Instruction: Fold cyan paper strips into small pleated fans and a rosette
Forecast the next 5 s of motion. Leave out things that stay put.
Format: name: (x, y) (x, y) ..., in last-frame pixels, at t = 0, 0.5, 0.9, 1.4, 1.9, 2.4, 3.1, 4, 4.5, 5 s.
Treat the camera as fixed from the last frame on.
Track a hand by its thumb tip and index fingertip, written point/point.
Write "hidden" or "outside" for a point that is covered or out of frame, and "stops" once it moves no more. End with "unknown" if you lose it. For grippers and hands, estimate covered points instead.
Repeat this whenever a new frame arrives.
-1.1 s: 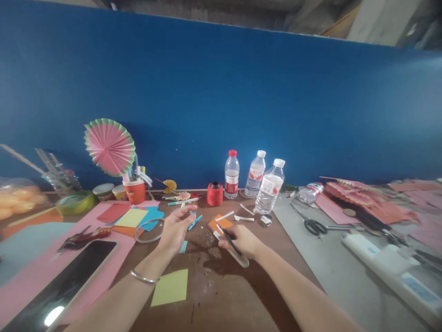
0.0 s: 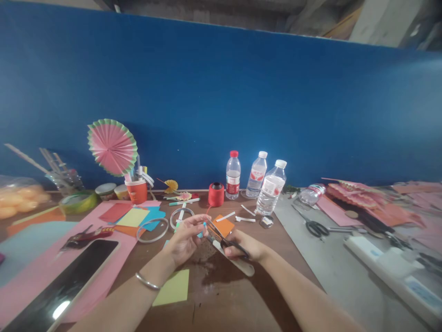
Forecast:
small black-handled scissors: (224, 241) (222, 241) (221, 241) (221, 240) (221, 241) (222, 239) (224, 238) (233, 221) (233, 217) (233, 217)
pleated cyan paper strip: (204, 229) (209, 235) (211, 236) (212, 237) (211, 237) (210, 236) (208, 235) (203, 227) (213, 238) (214, 240)
white utility knife: (235, 260) (235, 260) (235, 260) (235, 260) (235, 260) (235, 260) (235, 260) (235, 260) (232, 267) (233, 269)
left hand: (206, 227)/(208, 218) (211, 234)/(214, 224) (213, 238)/(217, 228) (215, 238)/(219, 229) (214, 237)/(217, 229) (212, 236)/(215, 227) (212, 234)/(214, 225) (206, 225)/(206, 216) (217, 241)/(218, 233) (214, 243)/(221, 237)
right hand: (226, 253)/(232, 256) (223, 255)/(226, 258) (223, 255)/(226, 260) (227, 252)/(225, 260) (229, 249)/(231, 255) (230, 248)/(229, 255) (228, 246)/(231, 253) (238, 222)/(238, 213) (219, 236)/(218, 238) (219, 240)/(216, 238)

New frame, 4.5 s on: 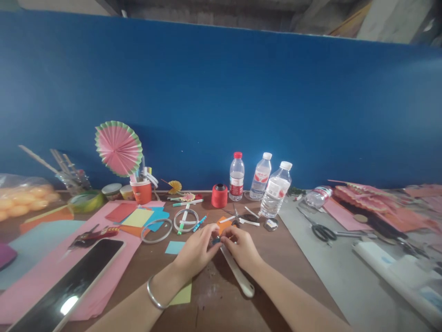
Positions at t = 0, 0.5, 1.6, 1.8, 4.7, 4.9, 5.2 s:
pleated cyan paper strip: (216, 240) (217, 242) (217, 248) (216, 257) (210, 279) stops
white utility knife: (236, 270) (235, 281) stops
thin white tape roll: (156, 231) (156, 231) (156, 231) (156, 231) (155, 236) (156, 233) (181, 231)
left hand: (220, 243)/(221, 235) (218, 245)/(225, 240) (167, 281)/(171, 285) (171, 276)/(174, 283) (154, 246)/(163, 234) (156, 242)/(161, 242) (185, 242)/(188, 239)
right hand: (222, 238)/(222, 240) (223, 243)/(219, 240) (223, 244)/(220, 240) (220, 251)/(216, 246) (224, 248)/(219, 251) (224, 248)/(219, 251) (225, 245)/(218, 241)

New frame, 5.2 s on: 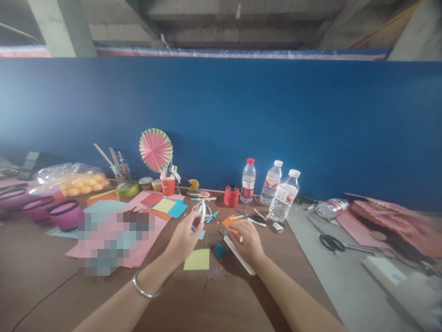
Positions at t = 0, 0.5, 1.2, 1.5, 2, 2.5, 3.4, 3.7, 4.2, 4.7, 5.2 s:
pleated cyan paper strip: (219, 251) (219, 251) (219, 251) (219, 251) (219, 251) (219, 251) (219, 251) (219, 251) (220, 250) (218, 249) (222, 239)
white utility knife: (239, 255) (239, 255) (239, 255) (239, 255) (239, 255) (239, 255) (227, 248) hidden hidden hidden (229, 257)
thin white tape roll: (200, 215) (217, 230) (214, 230) (216, 232) (207, 238) (213, 231) (211, 238) (206, 238) (191, 225) stops
short strip of white tape: hidden hidden hidden hidden (228, 231) (230, 230) (220, 234) (220, 236) (217, 223) (221, 228) (230, 219)
left hand: (202, 223)/(204, 222) (220, 244)/(224, 244) (220, 245)/(224, 243) (221, 246)/(225, 244) (217, 233)/(216, 244) (218, 238)/(221, 240) (216, 244)/(215, 252) (216, 242)/(214, 248) (200, 226)/(200, 230) (208, 228)/(209, 229) (220, 241)/(225, 237)
right hand: (233, 233)/(228, 229) (231, 231)/(228, 232) (230, 233)/(226, 232) (231, 233)/(230, 238) (240, 227)/(236, 227) (235, 229)/(234, 220) (224, 244)/(221, 248) (226, 241)/(225, 246) (224, 252)/(219, 222) (223, 252)/(217, 224) (222, 242)/(230, 216)

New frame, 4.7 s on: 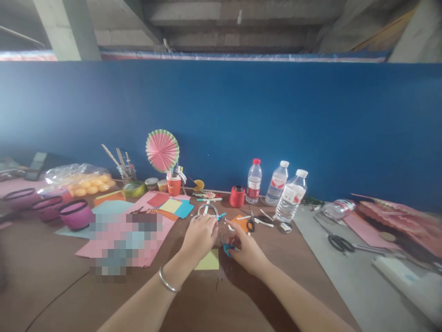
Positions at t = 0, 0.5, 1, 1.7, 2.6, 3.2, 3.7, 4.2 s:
pleated cyan paper strip: (227, 248) (232, 237) (228, 233) (228, 235) (227, 233) (230, 236) stops
short strip of white tape: (230, 227) (239, 217) (239, 220) (232, 223) (229, 228) (230, 234) stops
left hand: (217, 227)/(218, 228) (230, 239)/(234, 235) (223, 226)/(225, 232) (223, 229)/(225, 231) (224, 232)/(229, 229) (229, 237)/(232, 233) stops
right hand: (233, 251)/(226, 222) (232, 240)/(239, 215) (234, 241)/(237, 216) (236, 231)/(235, 225) (233, 238)/(233, 231) stops

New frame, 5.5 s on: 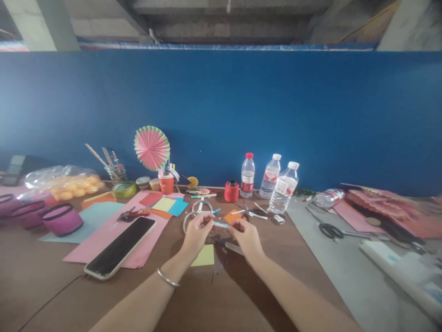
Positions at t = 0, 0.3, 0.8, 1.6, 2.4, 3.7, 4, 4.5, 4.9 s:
pleated cyan paper strip: (220, 224) (222, 224) (223, 226) (226, 226) (227, 225) (226, 225) (226, 228) (228, 228) (231, 223)
left hand: (213, 221)/(214, 218) (213, 223)/(216, 219) (215, 227)/(221, 225) (219, 229)/(222, 227) (218, 229)/(220, 229) (224, 229)/(225, 235) (227, 232)/(226, 238) (227, 233)/(229, 235) (225, 230)/(224, 236)
right hand: (229, 227)/(229, 228) (229, 229)/(229, 230) (230, 227)/(230, 228) (228, 229)/(231, 226) (227, 227)/(231, 227) (225, 231)/(229, 221) (225, 228)/(226, 231) (231, 223)/(231, 229) (231, 224)/(232, 217)

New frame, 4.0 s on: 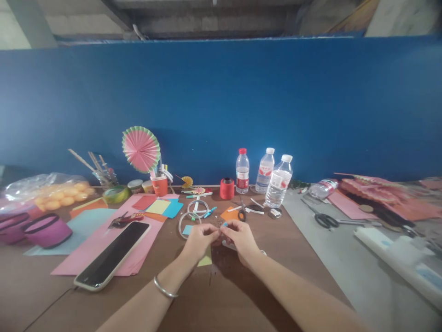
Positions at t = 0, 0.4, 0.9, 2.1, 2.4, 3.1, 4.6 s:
short strip of white tape: (222, 227) (223, 228) (223, 224) (223, 221) (222, 222) (221, 222) (235, 210)
left hand: (223, 232)/(222, 238) (223, 232)/(225, 234) (220, 229)/(220, 235) (218, 227)/(218, 232) (218, 229)/(218, 235) (218, 230)/(219, 238) (214, 225)/(213, 229)
right hand: (221, 228)/(222, 230) (226, 222)/(227, 228) (226, 223)/(227, 216) (224, 230)/(219, 229) (224, 229)/(219, 231) (224, 231)/(221, 232) (237, 216)/(234, 216)

